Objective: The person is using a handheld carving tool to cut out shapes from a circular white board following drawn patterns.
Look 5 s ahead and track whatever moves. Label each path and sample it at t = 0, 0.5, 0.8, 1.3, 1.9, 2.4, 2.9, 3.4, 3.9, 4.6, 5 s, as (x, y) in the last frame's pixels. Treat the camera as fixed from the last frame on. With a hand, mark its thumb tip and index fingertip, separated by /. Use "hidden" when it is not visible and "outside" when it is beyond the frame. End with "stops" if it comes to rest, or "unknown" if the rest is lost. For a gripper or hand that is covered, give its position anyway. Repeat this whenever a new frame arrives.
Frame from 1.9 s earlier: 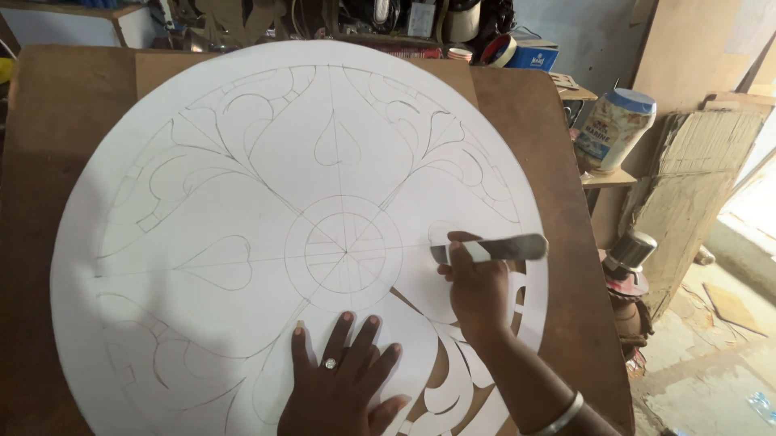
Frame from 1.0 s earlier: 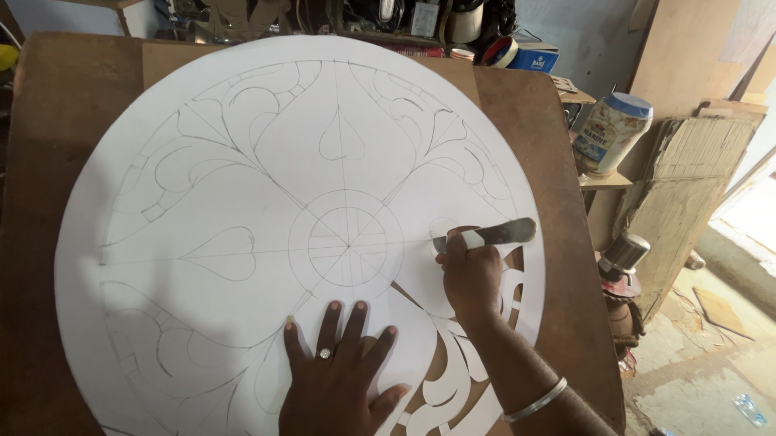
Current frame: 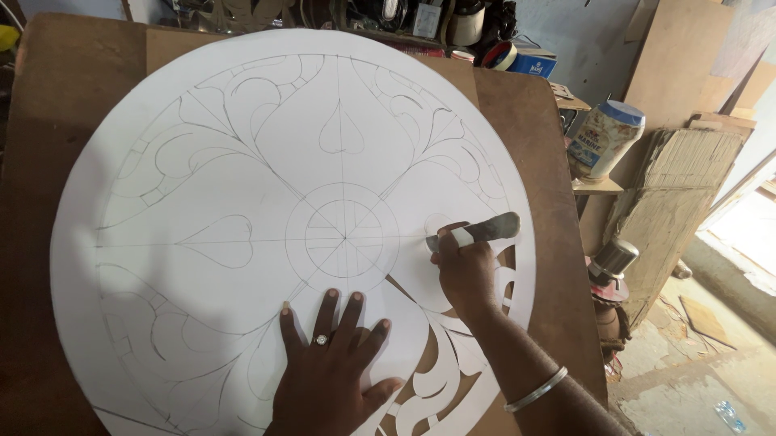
circular white patterned board: (344, 239) (344, 239) (344, 239) (344, 239) (348, 213) stops
metal carving knife with taped grip: (473, 233) (471, 234) (469, 234) (465, 240) (492, 322) (470, 308) (450, 280) (444, 276) (442, 278) (438, 281) (436, 283)
left hand: (399, 385)/(384, 320) (398, 384)/(383, 319) (398, 385)/(383, 319) (397, 386)/(383, 320) (343, 332)/(342, 268) (369, 307)/(326, 228) stops
right hand: (446, 235)/(439, 239) (444, 237)/(438, 241) (445, 240)/(438, 243) (443, 245)/(439, 247) (472, 292)/(466, 268) (438, 304)/(430, 297) (420, 278)/(412, 283) (417, 278)/(410, 282) (415, 281)/(409, 285) (413, 289)/(410, 293) (413, 291)/(411, 295)

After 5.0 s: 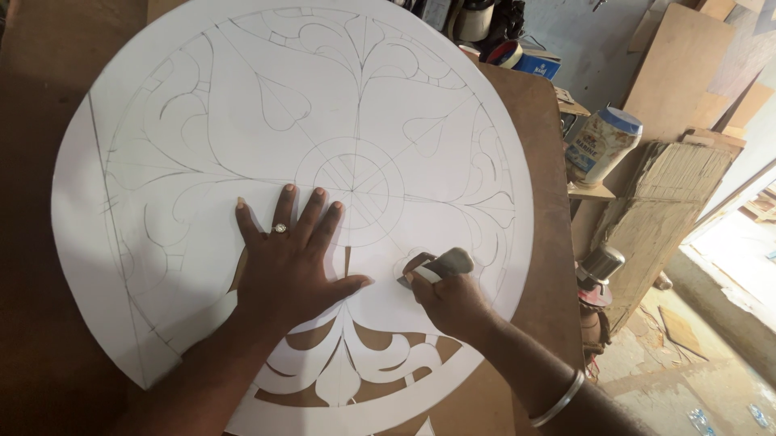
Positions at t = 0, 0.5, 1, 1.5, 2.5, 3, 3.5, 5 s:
circular white patterned board: (352, 190) (361, 181) (383, 175) stops
metal carving knife with taped grip: (436, 269) (463, 324) (420, 272) (411, 266) (403, 267) (405, 276) (412, 287) (425, 316)
left hand: (366, 283)/(331, 206) (331, 282)/(345, 193) (335, 255)/(324, 206) (336, 258)/(322, 205) (336, 259)/(320, 204) stops
right hand: (413, 275)/(410, 279) (426, 306)/(422, 299) (387, 269)/(382, 274) (381, 265)/(376, 271) (374, 276)/(374, 284) (379, 287)/(379, 292) (388, 300)/(385, 299) (394, 323)/(394, 329)

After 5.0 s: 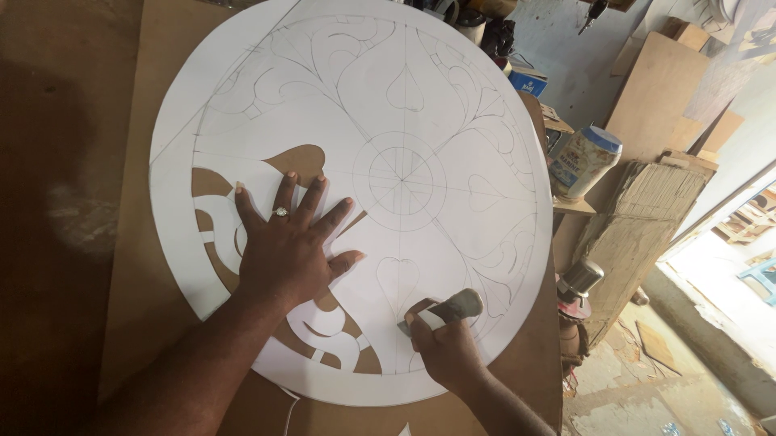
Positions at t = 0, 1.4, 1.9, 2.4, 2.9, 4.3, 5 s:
metal carving knife with taped grip: (441, 312) (441, 255) (427, 250) (433, 241) (438, 237) (455, 245) (460, 258)
left hand: (357, 254)/(348, 199) (364, 280)/(361, 219) (362, 279)/(363, 216) (361, 280)/(363, 218) (361, 279)/(363, 216) (361, 281)/(357, 218) (358, 282)/(356, 217)
right hand: (411, 319)/(410, 325) (410, 263)/(409, 255) (405, 262)/(404, 256) (407, 258)/(408, 256) (413, 255)/(413, 254) (426, 258)/(432, 261) (428, 266)/(429, 277)

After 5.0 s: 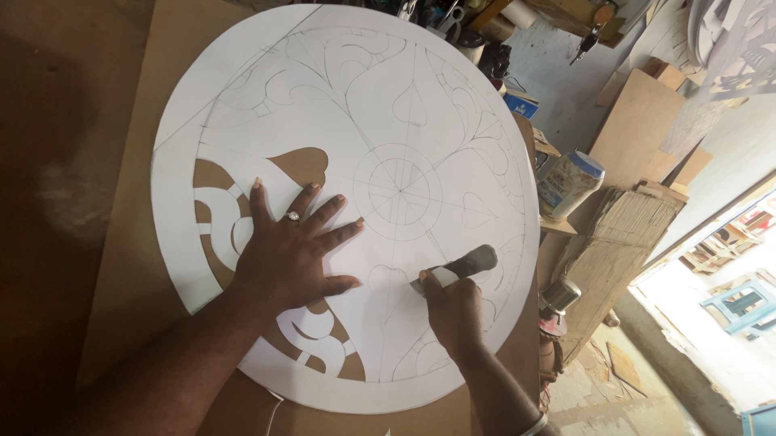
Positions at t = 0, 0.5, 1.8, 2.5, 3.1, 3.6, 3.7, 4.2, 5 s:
metal carving knife with taped grip: (455, 270) (455, 281) (450, 301) (445, 309) (441, 314) (437, 319) (437, 319) (434, 320) (434, 327)
right hand: (424, 276)/(423, 287) (425, 280)/(422, 292) (419, 294)/(407, 310) (413, 302)/(401, 320) (408, 310)/(398, 323) (405, 315)/(397, 327) (405, 316)/(397, 328) (402, 317)/(397, 333) (400, 327)/(396, 335)

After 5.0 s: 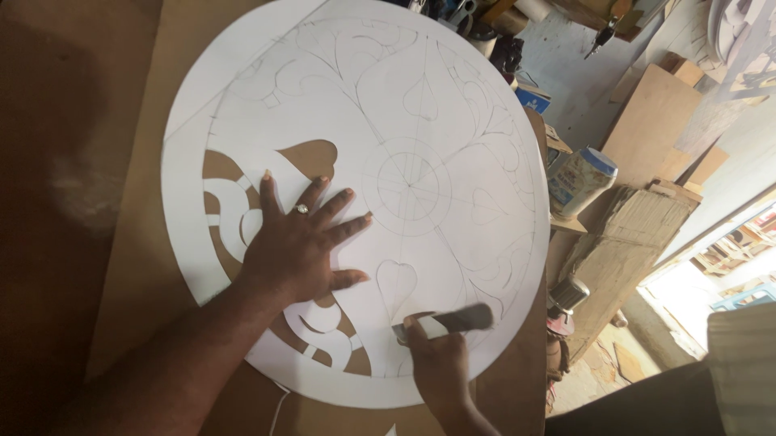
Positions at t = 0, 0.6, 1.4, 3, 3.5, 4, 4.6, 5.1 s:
circular white patterned board: (410, 185) (412, 180) (420, 204) (448, 183) (406, 148) (393, 141) (384, 139) (384, 139)
metal carving knife with taped grip: (443, 323) (444, 312) (418, 382) (425, 296) (436, 271) (502, 246) (490, 298) (490, 292)
white heart-shaped cutout: (395, 285) (392, 281) (385, 296) hidden hidden hidden (366, 431) (366, 431)
left hand: (364, 281)/(368, 215) (365, 288)/(368, 228) (349, 297)/(347, 241) unknown
right hand: (409, 323)/(405, 331) (415, 303)/(411, 304) (386, 341)/(388, 310) (423, 274)/(431, 240) (431, 255)/(417, 220) (473, 230)/(466, 220) (458, 284)/(451, 287) (461, 283)/(452, 284)

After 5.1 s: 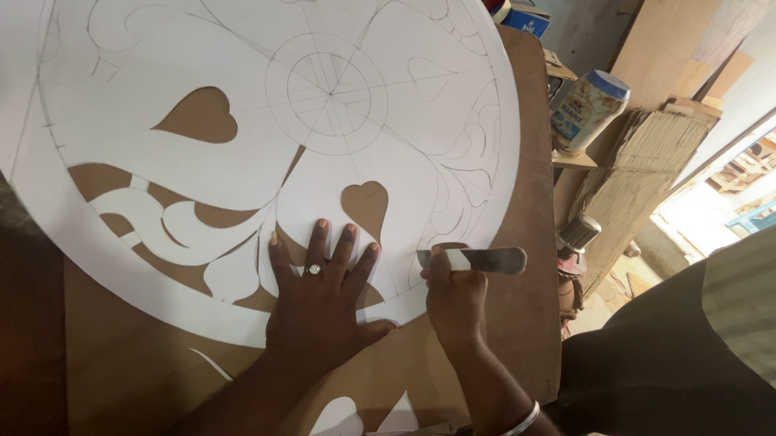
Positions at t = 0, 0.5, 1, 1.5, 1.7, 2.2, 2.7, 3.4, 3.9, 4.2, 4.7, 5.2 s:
metal carving knife with taped grip: (472, 259) (470, 257) (467, 261) (465, 264) (464, 268) (461, 277) (460, 279) (487, 273) (483, 257) (483, 257) (481, 245) (478, 248)
right hand: (439, 252)/(431, 254) (438, 255)/(428, 255) (434, 258)/(426, 261) (433, 265)/(425, 267) (431, 267)/(425, 271) (425, 275)/(422, 283) (428, 283)/(426, 282) (445, 269)/(441, 269) (446, 253)/(442, 255) stops

